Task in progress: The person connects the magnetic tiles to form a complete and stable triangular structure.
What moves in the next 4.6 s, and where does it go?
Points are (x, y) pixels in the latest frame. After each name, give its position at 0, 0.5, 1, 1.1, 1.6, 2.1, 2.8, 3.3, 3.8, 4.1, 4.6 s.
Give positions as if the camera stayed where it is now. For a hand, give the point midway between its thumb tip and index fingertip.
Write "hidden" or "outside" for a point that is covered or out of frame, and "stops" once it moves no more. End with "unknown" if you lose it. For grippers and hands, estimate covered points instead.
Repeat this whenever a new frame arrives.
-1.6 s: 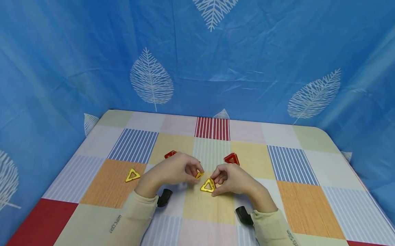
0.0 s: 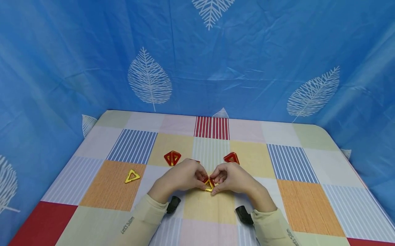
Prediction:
yellow and red triangular magnetic tile: (132, 176) (132, 176) (132, 176) (132, 176) (132, 176) (132, 176) (132, 176) (132, 176) (134, 175) (137, 173) (148, 178)
left hand: (207, 185) (206, 187) (206, 186) (206, 186) (205, 183) (203, 177) (177, 168) (133, 172) (134, 175) (137, 174) (149, 180)

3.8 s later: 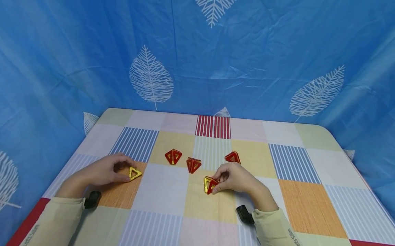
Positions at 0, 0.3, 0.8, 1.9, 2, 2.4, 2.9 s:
yellow and red triangular magnetic tile: (135, 174) (138, 172) (149, 176) (186, 179) (192, 180) (204, 183) (206, 182)
left hand: (135, 174) (138, 173) (150, 179) (190, 184) (196, 186) (208, 189) (212, 186)

